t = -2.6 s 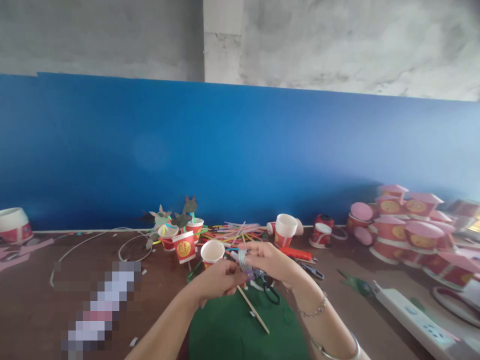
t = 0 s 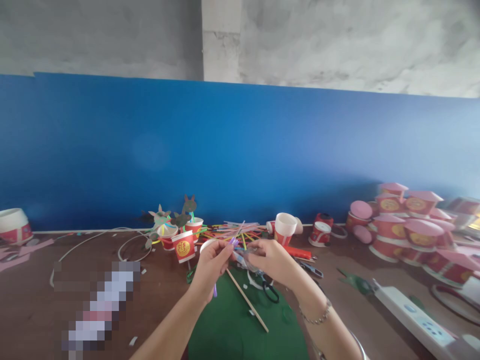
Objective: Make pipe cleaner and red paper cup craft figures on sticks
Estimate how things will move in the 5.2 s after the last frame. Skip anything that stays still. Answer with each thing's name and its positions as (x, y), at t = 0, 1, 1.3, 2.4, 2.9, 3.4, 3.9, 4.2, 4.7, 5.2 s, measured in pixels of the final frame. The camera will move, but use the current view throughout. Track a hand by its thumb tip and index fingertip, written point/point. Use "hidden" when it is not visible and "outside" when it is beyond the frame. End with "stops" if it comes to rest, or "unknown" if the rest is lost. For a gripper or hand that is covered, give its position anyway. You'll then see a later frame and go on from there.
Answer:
purple pipe cleaner bundle: (225, 262) (244, 267) (235, 270) (242, 264) (240, 267) (242, 269) (219, 277) (218, 275) (226, 248) (219, 266)
left hand: (236, 244)/(230, 253) (250, 275)/(242, 278) (248, 276)/(242, 280) (247, 266)/(236, 269) (251, 267)/(247, 275) (248, 271)/(242, 281) (237, 253)/(235, 263) (236, 250)/(234, 258) (234, 244)/(229, 255) (231, 243)/(228, 247)
right hand: (245, 255)/(243, 253) (243, 254)/(238, 245) (243, 255)/(238, 255) (239, 254)/(234, 241) (236, 256)/(232, 239) (236, 249)/(234, 239) (236, 257)/(233, 244) (241, 262)/(235, 247) stops

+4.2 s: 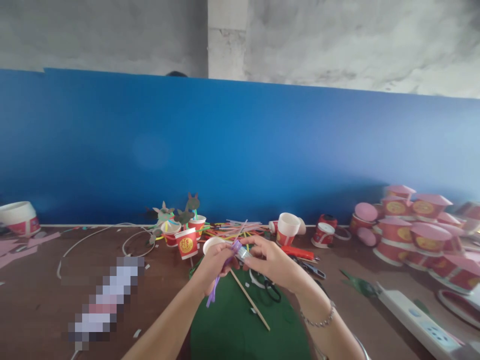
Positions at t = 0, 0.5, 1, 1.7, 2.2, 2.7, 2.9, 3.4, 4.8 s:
purple pipe cleaner bundle: (221, 272) (229, 246) (222, 264) (237, 251) (235, 243) (234, 246) (234, 246) (232, 244) (239, 246)
left hand: (239, 248)/(237, 256) (237, 242)/(232, 253) (235, 241)/(232, 245) (238, 248)/(238, 246) (235, 246)/(241, 248) (234, 248)/(236, 258) (232, 249)/(235, 259) (236, 242)/(235, 254) (243, 248)/(242, 253)
right hand: (245, 260)/(238, 245) (244, 259)/(239, 244) (246, 259)/(238, 247) (246, 253)/(242, 256) (243, 253)/(237, 252) (241, 254)/(236, 237) (238, 257)/(232, 239) (245, 254)/(237, 238) (245, 246)/(241, 248)

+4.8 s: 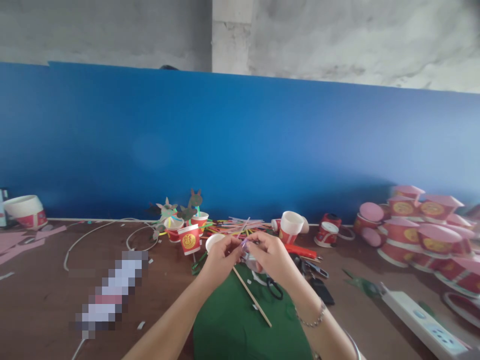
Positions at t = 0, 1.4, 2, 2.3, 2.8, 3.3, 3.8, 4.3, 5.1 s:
purple pipe cleaner bundle: (242, 243) (227, 253) (226, 255) (227, 257) (237, 247) (234, 237) (234, 244) (236, 253) (234, 255)
white tape roll: (250, 257) (246, 251) (247, 250) (247, 248) (245, 250) (240, 247) (243, 257) (238, 266) (242, 273)
black-handled scissors: (270, 282) (270, 282) (270, 282) (270, 282) (270, 282) (270, 282) (270, 282) (266, 273) (264, 267)
left hand: (246, 246)/(244, 250) (238, 238)/(234, 243) (237, 235)/(234, 243) (237, 236)/(232, 244) (244, 241)/(244, 242) (236, 236)/(237, 243) (241, 242)/(238, 253) (242, 255)/(244, 258) (237, 257)/(243, 257)
right hand: (248, 244)/(244, 245) (248, 247)/(245, 236) (251, 245)/(246, 235) (250, 246)/(245, 236) (248, 246)/(240, 235) (244, 253)/(236, 237) (255, 250)/(248, 245) (283, 286)/(274, 280) (277, 281)/(266, 273)

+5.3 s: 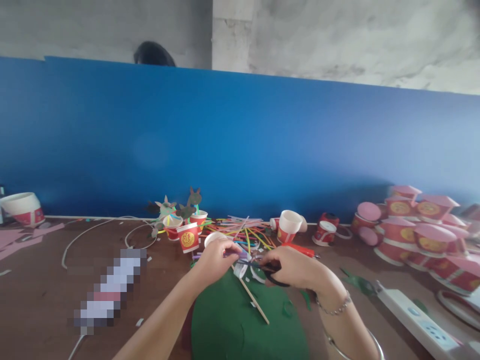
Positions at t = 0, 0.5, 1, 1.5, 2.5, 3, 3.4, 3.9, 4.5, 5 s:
purple pipe cleaner bundle: (233, 253) (232, 252) (232, 252) (234, 251) (233, 249) (232, 240) (226, 268) (233, 264) (230, 259) (236, 262)
black-handled scissors: (260, 266) (259, 267) (260, 267) (260, 267) (256, 267) (248, 271) (247, 275) (248, 290) (237, 302) (237, 302)
left hand: (235, 255)/(242, 255) (236, 255)/(242, 255) (236, 253)/(242, 254) (235, 253)/(241, 253) (238, 249)/(241, 251) (233, 243)/(234, 238) (230, 236)/(232, 235) (238, 239)/(232, 242) (235, 240)/(232, 241) (244, 244)/(238, 247)
right hand: (272, 280)/(261, 275) (265, 287)/(261, 275) (261, 287)/(262, 275) (258, 286)/(260, 274) (254, 282)/(255, 271) (253, 289)/(246, 268) (252, 288)/(246, 271) (253, 303)/(244, 281) (244, 243)/(242, 253) (242, 239)/(239, 241)

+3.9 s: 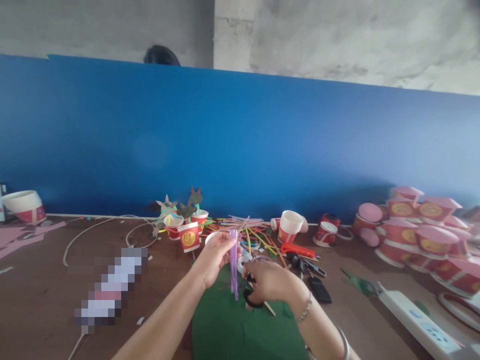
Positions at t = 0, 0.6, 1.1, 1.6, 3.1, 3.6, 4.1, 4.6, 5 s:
purple pipe cleaner bundle: (234, 264) (231, 258) (237, 262) (239, 266) (257, 247) (258, 245) (260, 242) (253, 240) (253, 240)
black-handled scissors: (248, 290) (238, 302) stops
red paper cup with gold emblem: (212, 239) (212, 239) (212, 239) (212, 239) (217, 248) (218, 247) (230, 246) (242, 251) (242, 251)
left hand: (239, 239)/(233, 242) (236, 239)/(233, 241) (245, 244)/(239, 247) (251, 250)/(243, 250) (232, 237)/(226, 228) (223, 245)/(216, 228) (231, 253)/(227, 231) (242, 266)/(245, 233) (244, 265)/(245, 231)
right hand: (253, 303)/(245, 281) (244, 243)/(242, 252) (243, 239)/(240, 241) (244, 239)/(241, 239) (264, 224)/(262, 225) (266, 225)/(265, 221) (267, 229)/(268, 226) (261, 240)/(258, 236) (260, 243)/(256, 239)

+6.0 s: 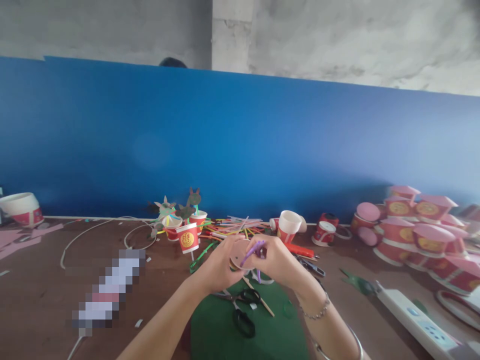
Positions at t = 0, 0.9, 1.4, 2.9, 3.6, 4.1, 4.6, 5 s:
purple pipe cleaner bundle: (251, 251) (251, 249) (248, 258) (249, 256) (244, 240) (246, 234) (252, 235) (252, 244)
left hand: (242, 270)/(247, 239) (245, 268)/(249, 239) (247, 271)/(255, 242) (250, 274)/(249, 246) (251, 270)/(248, 243) (253, 266)/(248, 243) (249, 257)/(243, 239) (248, 257)/(240, 237)
right hand: (255, 257)/(250, 258) (249, 252)/(256, 258) (247, 261)/(250, 263) (254, 259)/(249, 262) (258, 259)/(245, 260) (246, 242)/(236, 238) (249, 232)/(242, 237) (255, 247)/(249, 246)

